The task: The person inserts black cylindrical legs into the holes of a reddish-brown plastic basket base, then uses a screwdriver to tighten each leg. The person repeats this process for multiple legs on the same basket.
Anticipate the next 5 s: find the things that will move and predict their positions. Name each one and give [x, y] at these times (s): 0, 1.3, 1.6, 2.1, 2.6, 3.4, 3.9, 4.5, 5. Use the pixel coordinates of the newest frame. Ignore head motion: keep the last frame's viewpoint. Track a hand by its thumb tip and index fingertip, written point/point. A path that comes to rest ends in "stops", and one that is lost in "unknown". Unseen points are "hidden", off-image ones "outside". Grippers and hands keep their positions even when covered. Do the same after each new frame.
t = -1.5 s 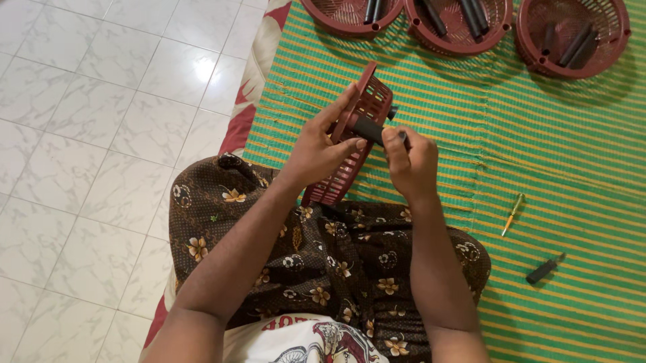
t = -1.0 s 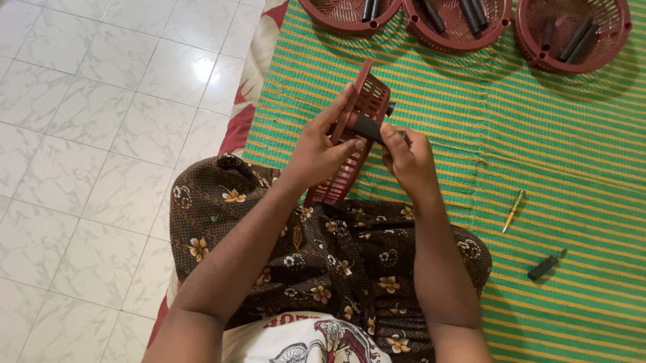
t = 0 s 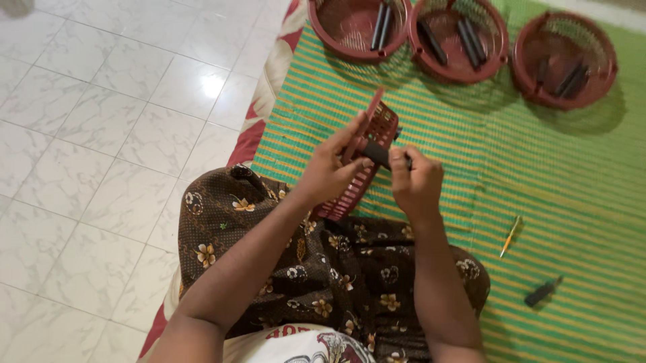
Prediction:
reddish-brown plastic basket: [363, 156] [317, 93] [316, 90] [329, 97] [329, 95] [335, 109] [336, 105] [319, 93] [325, 103]
black cylindrical leg: [384, 155] [328, 120] [336, 122] [329, 127] [333, 126] [330, 127] [336, 130] [336, 117] [334, 123]
left hand: [368, 164]/[360, 111] [298, 110]/[306, 120] [301, 112]/[308, 115] [308, 118]/[316, 122] [307, 119]/[316, 118] [315, 124]/[323, 124] [314, 124]/[321, 124] [309, 121]/[315, 113] [304, 118]/[316, 123]
right hand: [392, 150]/[394, 156] [320, 126]/[348, 124] [338, 115]/[352, 140] [319, 140]/[345, 117] [326, 128]/[355, 135] [321, 138]/[351, 120] [328, 131]/[355, 140] [332, 119]/[361, 115] [330, 124]/[360, 130]

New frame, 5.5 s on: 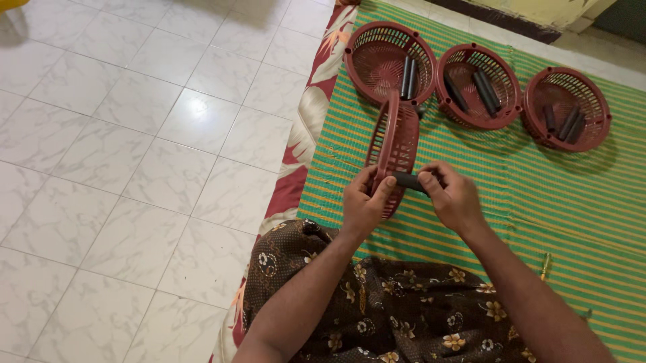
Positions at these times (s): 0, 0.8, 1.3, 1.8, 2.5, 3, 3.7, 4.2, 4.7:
reddish-brown plastic basket: [394, 151] [399, 156] [399, 166] [400, 163] [404, 173] [401, 161] [399, 158] [406, 180] [412, 185]
right hand: [422, 175]/[421, 182] [425, 172]/[425, 203] [413, 195]/[433, 180] [426, 172]/[424, 197] [415, 183]/[435, 188] [417, 176]/[425, 180] [419, 168]/[418, 193] [410, 172]/[430, 184] [462, 171]/[432, 183]

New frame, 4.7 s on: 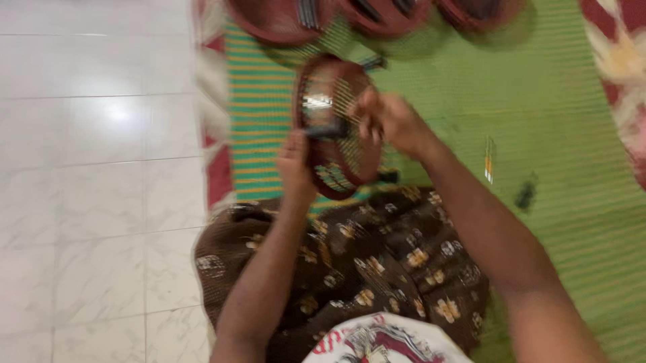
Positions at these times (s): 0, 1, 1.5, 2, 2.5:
reddish-brown plastic basket: [336, 126] [352, 132] [359, 114] [346, 127] [334, 134]
black cylindrical leg: [327, 130] [310, 137] [306, 132] [318, 133] [343, 137]
yellow screwdriver: [489, 161] [472, 169] [491, 131] [411, 132] [377, 146]
left hand: [301, 133]/[308, 131] [288, 140]/[302, 132] [276, 129]/[283, 120] [286, 132]/[293, 125] [299, 136]/[306, 122]
right hand: [373, 97]/[354, 118] [469, 161]/[476, 160] [490, 134]/[534, 113] [429, 141]/[455, 130] [368, 144]/[369, 132]

